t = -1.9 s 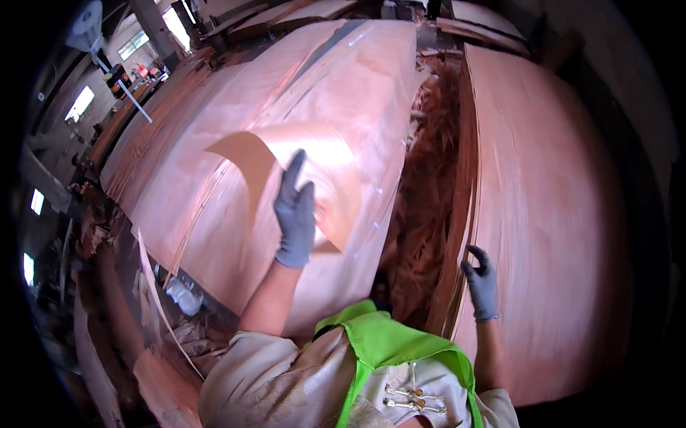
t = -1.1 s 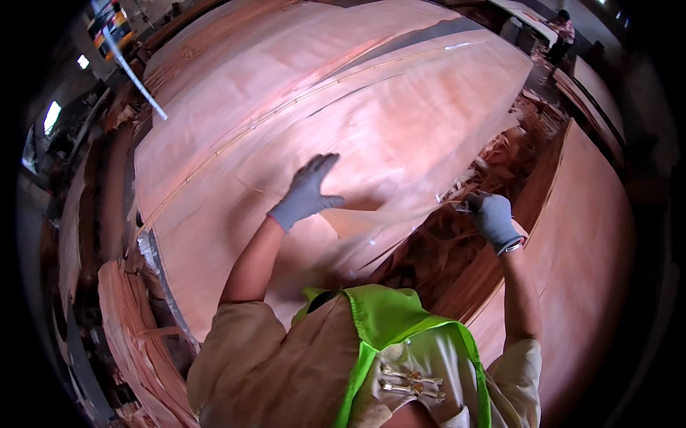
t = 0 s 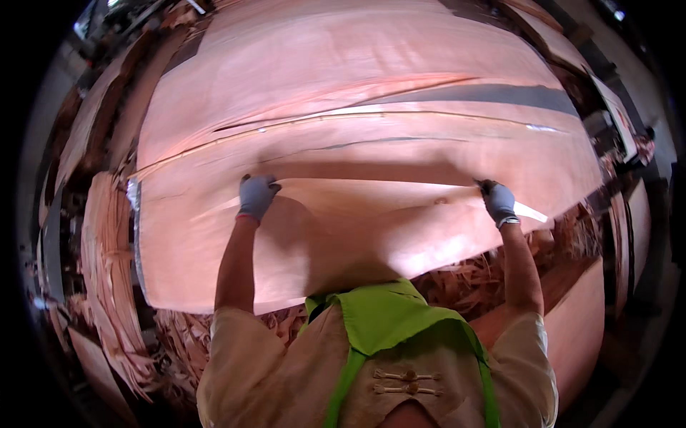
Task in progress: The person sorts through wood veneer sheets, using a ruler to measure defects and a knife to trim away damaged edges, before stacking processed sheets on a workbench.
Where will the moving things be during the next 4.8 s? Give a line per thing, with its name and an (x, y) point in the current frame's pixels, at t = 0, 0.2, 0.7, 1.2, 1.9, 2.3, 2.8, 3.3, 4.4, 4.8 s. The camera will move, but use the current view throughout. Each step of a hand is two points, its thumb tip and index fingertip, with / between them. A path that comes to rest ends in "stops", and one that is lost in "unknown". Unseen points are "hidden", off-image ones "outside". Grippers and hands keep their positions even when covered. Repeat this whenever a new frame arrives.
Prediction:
veneer patch strip: (375, 193) (371, 177) (375, 161) stops
small dark knife: (481, 184) (472, 157) (465, 133) (461, 129) (304, 153) (288, 158) (389, 140) (475, 151) (388, 159) (350, 165)
left hand: (276, 186)/(273, 186) (272, 175)/(271, 176) (279, 157)/(276, 156) (336, 175)/(320, 155) (294, 162)/(273, 153) (292, 164)/(278, 153) (285, 167)/(276, 154) (287, 167)/(278, 153) (308, 165)/(294, 151) (323, 166)/(314, 148)
right hand: (483, 188)/(482, 183) (473, 164)/(475, 161) (466, 135)/(468, 135) (462, 132)/(464, 130) (314, 155)/(316, 155) (299, 158)/(301, 159) (394, 139)/(391, 141) (487, 155)/(471, 145) (318, 165)/(319, 166) (350, 168)/(350, 168)

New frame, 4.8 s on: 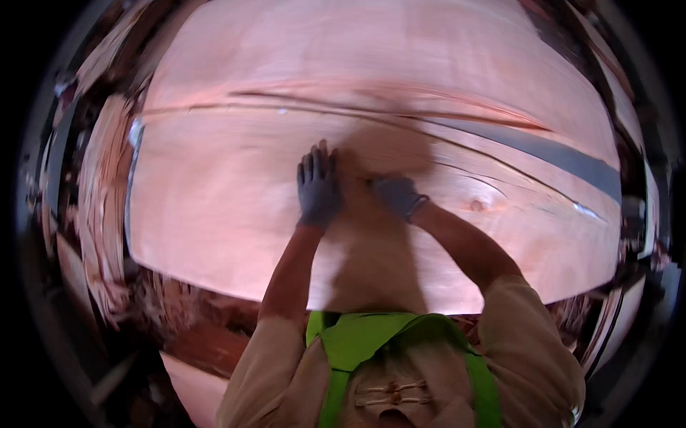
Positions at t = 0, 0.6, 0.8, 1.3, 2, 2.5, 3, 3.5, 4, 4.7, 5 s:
small dark knife: (372, 183) (441, 195) (478, 192) (516, 184) (561, 200) (478, 360) (403, 162) (411, 156) (413, 155) (259, 8) outside
white tape strip: hidden hidden hidden hidden hidden hidden hidden hidden hidden outside (146, 19)
thin veneer offcut: hidden hidden hidden hidden (445, 139) (542, 346) hidden hidden hidden hidden hidden
veneer offcut with knot: hidden hidden hidden hidden (468, 203) (468, 203) (468, 203) (417, 210) (215, 350) hidden hidden
left hand: (339, 180)/(334, 155) (356, 196)/(363, 172) (354, 197)/(361, 173) (355, 195)/(363, 172) (355, 194)/(360, 171) (361, 194)/(364, 172) (359, 192)/(362, 169) (367, 215)/(369, 209) (244, 377)/(244, 376) (156, 271)/(143, 263) (113, 236)/(99, 224)
right hand: (370, 188)/(371, 185) (451, 196)/(437, 191) (489, 196)/(473, 191) (519, 191)/(516, 184) (550, 207)/(550, 201) (484, 359)/(486, 361) (410, 178)/(413, 173) (412, 173)/(415, 170) (410, 171)/(411, 158) (243, 40)/(258, 14) (104, 34)/(122, 8)

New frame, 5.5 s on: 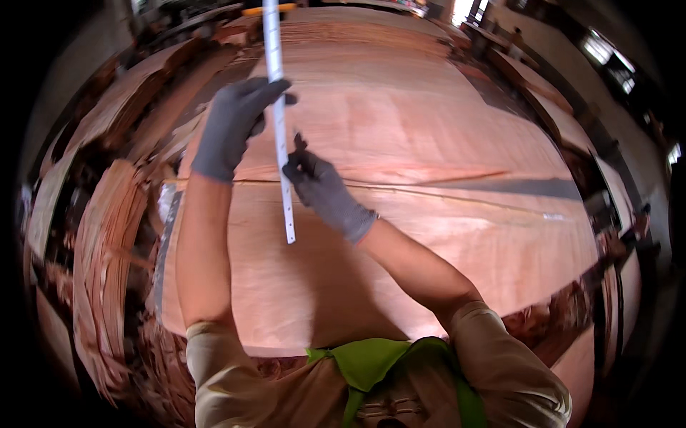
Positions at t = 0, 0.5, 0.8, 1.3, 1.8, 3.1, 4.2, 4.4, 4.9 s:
small dark knife: (300, 144) (381, 243) (406, 233) (392, 228) (450, 240) (477, 237) (493, 254) (459, 252) (274, 228)
white tape strip: (284, 171) (353, 243) (387, 233) (377, 239) (433, 239) (463, 235) hidden hidden (273, 244)
left hand: (275, 89)/(285, 89) (312, 201)/(304, 190) (349, 237)/(353, 225) (361, 234)/(374, 226) (386, 230)/(400, 223) (445, 231)/(450, 225) (484, 240)/(492, 233) (440, 264)/(443, 249) (243, 246)/(244, 237)
right hand: (287, 162)/(290, 170) (374, 254)/(371, 256) (394, 241)/(392, 244) (381, 236)/(380, 233) (437, 246)/(435, 249) (470, 238)/(467, 241) (480, 258)/(478, 261) (451, 265)/(448, 261) (269, 240)/(275, 242)

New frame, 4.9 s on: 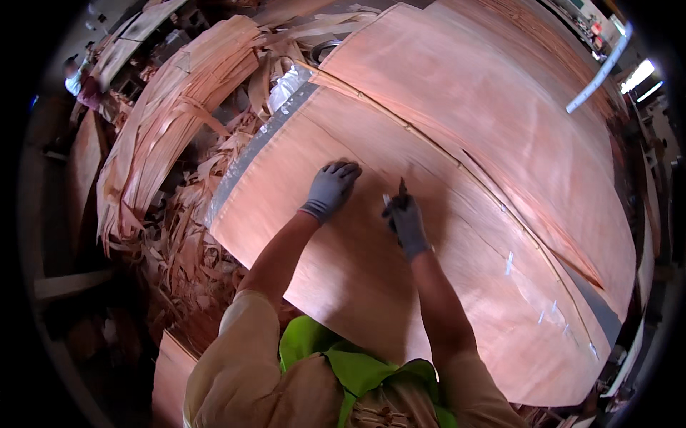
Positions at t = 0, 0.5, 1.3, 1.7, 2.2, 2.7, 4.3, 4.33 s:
large wood veneer sheet: (429, 251) (429, 251) (429, 251) (429, 251) (429, 251) (429, 251) (414, 224) (415, 225)
small dark knife: (402, 188) (395, 156) (446, 156) (429, 194) hidden hidden hidden hidden
long thin bamboo stick: (504, 207) (504, 207) (460, 165) (438, 177) (430, 243) (421, 249) (423, 318) (422, 316)
left hand: (352, 184)/(358, 174) (356, 178)/(364, 161) (350, 178)/(358, 156) (356, 195)/(364, 183) (172, 270)/(173, 258) (48, 186)/(46, 186) (336, 91)/(338, 95) (337, 88)/(340, 92)
right hand: (389, 198)/(393, 203) (382, 167)/(385, 169) (450, 163)/(453, 154) (431, 201)/(434, 194) (399, 257)/(400, 258) (348, 236)/(347, 243) (227, 192)/(222, 191) (228, 189)/(222, 187)

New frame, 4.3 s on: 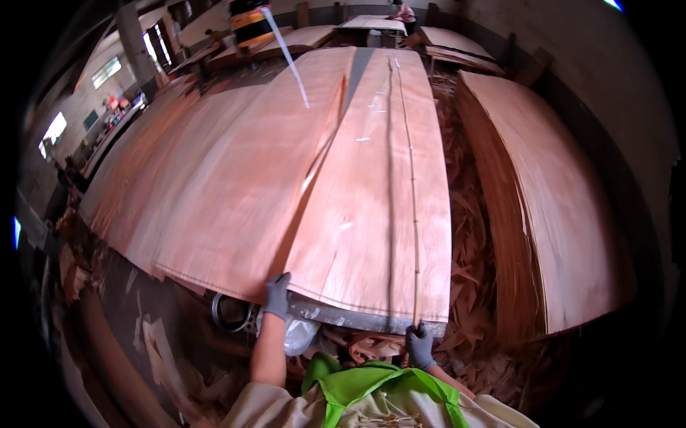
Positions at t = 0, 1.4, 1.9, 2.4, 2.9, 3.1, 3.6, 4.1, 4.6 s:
large wood veneer sheet: (375, 177) (442, 200) (449, 197) (505, 237) (569, 229) (577, 222) (593, 212) (604, 215) (604, 221)
small dark knife: hidden (387, 352) (443, 283) (558, 297) (629, 313) (637, 302) (646, 283) (649, 269) (638, 270)
long thin bamboo stick: (413, 177) (409, 344) (503, 372) (566, 380) (604, 380) (614, 365) (632, 332) hidden hidden
left hand: (288, 274)/(288, 274) (385, 348)/(384, 351) (423, 366)/(432, 362) (413, 362)/(415, 358) (462, 352)/(461, 348) (487, 327)/(484, 322) (514, 288)/(511, 281) (564, 294)/(554, 290) (579, 305)/(571, 303)
right hand: (408, 328)/(409, 333) (393, 353)/(394, 351) (441, 290)/(446, 292) (549, 307)/(547, 306) (626, 315)/(618, 315) (634, 303)/(628, 300) (641, 284)/(638, 285) (645, 272)/(644, 270) (637, 274)/(637, 274)

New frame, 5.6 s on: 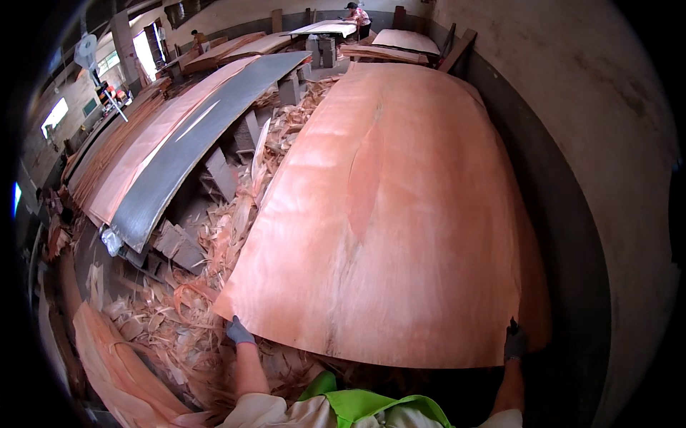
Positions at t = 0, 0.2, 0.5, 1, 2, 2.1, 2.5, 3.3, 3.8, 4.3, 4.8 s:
large wood veneer sheet: (402, 198) (400, 194) (404, 198) (375, 233) (402, 278) (401, 279) (395, 242) (417, 214) (395, 244) (380, 251) (380, 251)
veneer patch strip: (364, 180) (365, 173) (367, 176) hidden hidden hidden (363, 180) (363, 186) (359, 188) (351, 187) (351, 187)
small dark knife: (513, 325) (512, 311) (511, 316) (502, 334) (503, 339) (504, 339) hidden hidden hidden (449, 362) (426, 352)
long thin bamboo stick: hidden hidden hidden hidden (497, 369) (494, 369) (494, 364) (531, 370) (537, 369) (441, 262) (425, 255)
left hand: (236, 315)/(234, 311) (241, 314)/(240, 312) (241, 305)/(241, 302) (246, 309)/(242, 312) (224, 312)/(228, 316) (234, 315)/(226, 314) (359, 351)/(362, 330) (355, 343)/(357, 327) (329, 332)/(312, 323) (325, 320)/(321, 320) (329, 321)/(325, 323)
right hand: (512, 328)/(516, 329) (509, 311)/(514, 310) (507, 317)/(512, 312) (496, 331)/(501, 326) (501, 343)/(508, 336) (498, 339)/(504, 337) (488, 381)/(495, 375) (490, 396)/(496, 396) (503, 392)/(507, 392) (436, 363)/(438, 365) (412, 353)/(413, 358)

